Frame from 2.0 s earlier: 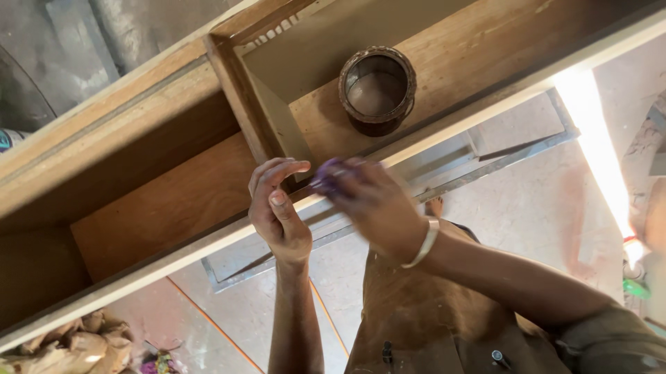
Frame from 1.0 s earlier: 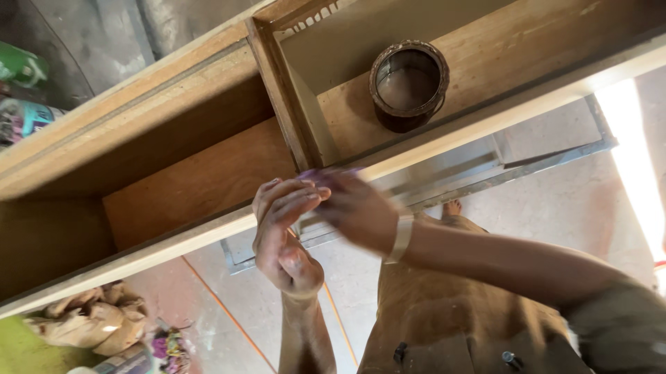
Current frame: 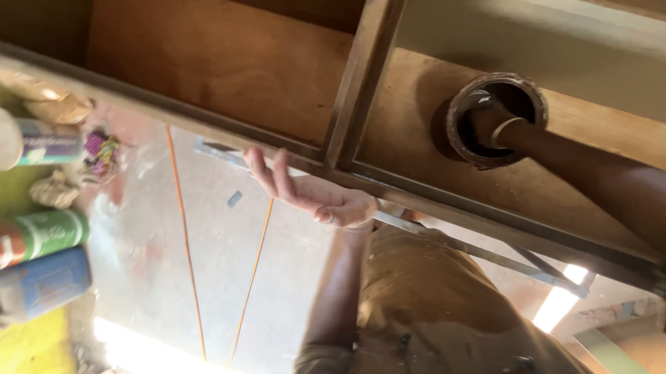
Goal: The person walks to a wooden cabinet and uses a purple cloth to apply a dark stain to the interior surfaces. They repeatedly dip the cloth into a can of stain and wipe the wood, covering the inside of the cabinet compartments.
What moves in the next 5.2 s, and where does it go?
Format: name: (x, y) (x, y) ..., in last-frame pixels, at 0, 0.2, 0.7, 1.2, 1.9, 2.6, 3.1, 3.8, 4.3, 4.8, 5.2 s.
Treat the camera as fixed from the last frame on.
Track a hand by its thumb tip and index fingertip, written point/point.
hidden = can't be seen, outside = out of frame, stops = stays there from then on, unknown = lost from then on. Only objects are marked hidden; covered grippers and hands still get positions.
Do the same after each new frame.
purple staining cloth: (512, 144) (495, 135) (580, 139) outside (628, 289) outside outside outside outside outside outside
left hand: (319, 214)/(293, 151) (396, 242)/(364, 178) (602, 313)/(620, 218) outside/(661, 295) outside outside outside outside outside outside outside
right hand: (485, 137)/(465, 124) (504, 131)/(478, 113) (604, 129)/(577, 117) outside (613, 317)/(632, 291) outside outside outside outside outside outside

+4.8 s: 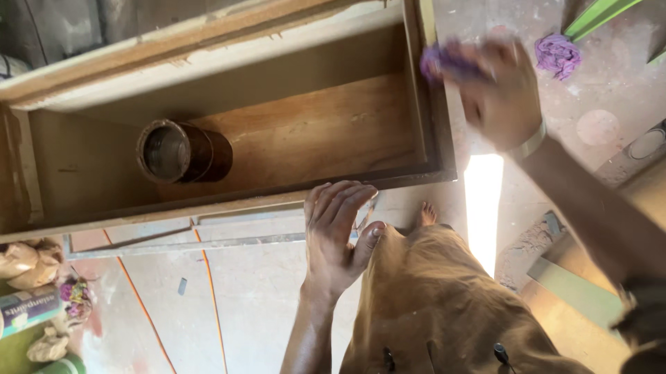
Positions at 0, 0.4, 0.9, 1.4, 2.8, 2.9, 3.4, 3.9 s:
purple staining cloth: (445, 65) (455, 106) (445, 55) outside outside outside outside (204, 2)
left hand: (386, 221)/(370, 190) (411, 205)/(397, 178) (480, 86)/(434, 81) (501, 77)/(446, 76) outside outside outside outside
right hand: (466, 83)/(436, 69) (466, 102)/(443, 95) (474, 72)/(447, 62) outside outside outside outside outside/(214, 1)

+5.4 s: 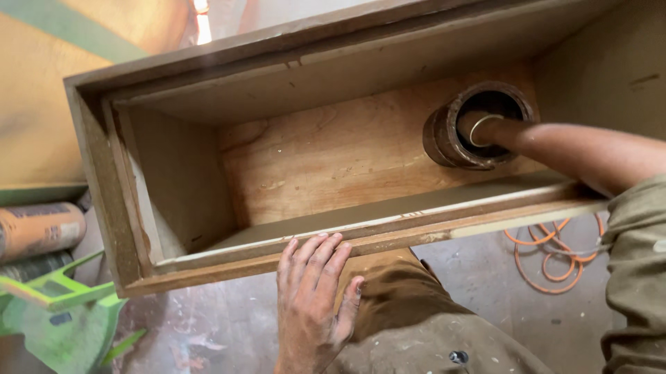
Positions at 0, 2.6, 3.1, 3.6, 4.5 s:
purple staining cloth: hidden hidden outside (481, 312) (549, 252)

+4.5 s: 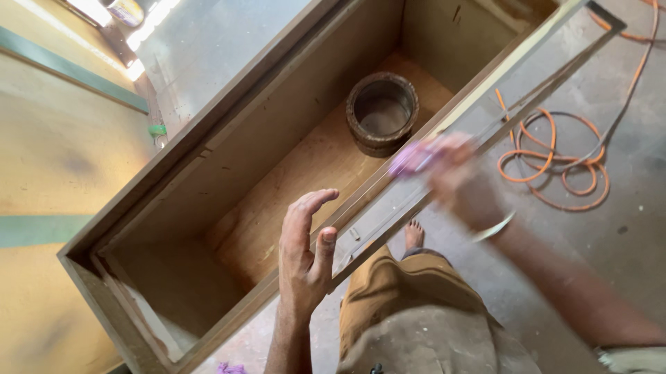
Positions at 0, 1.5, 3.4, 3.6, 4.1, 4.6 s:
purple staining cloth: (416, 159) outside outside outside (567, 15) outside
left hand: (333, 224)/(331, 195) (477, 151)/(441, 116) (442, 144)/(412, 126) (430, 159)/(402, 143) (454, 151)/(432, 122) (411, 198)/(391, 171)
right hand: (430, 178)/(414, 172) (612, 10)/outside outside outside (585, 38)/(563, 19) outside

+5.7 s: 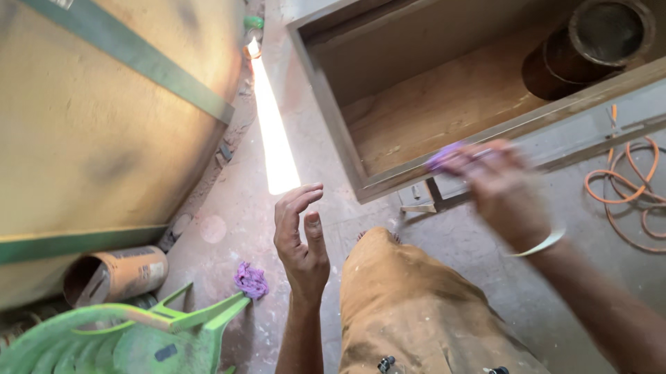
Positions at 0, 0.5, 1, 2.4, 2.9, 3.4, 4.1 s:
purple staining cloth: (451, 159) (355, 182) (265, 2) outside outside outside (611, 1)
left hand: (312, 210)/(318, 195) (278, 197)/(282, 184) (172, 111)/(183, 105) outside outside outside outside
right hand: (468, 176)/(443, 159) (365, 208)/(340, 189) (279, 18)/(249, 5) outside outside outside outside/(624, 15)

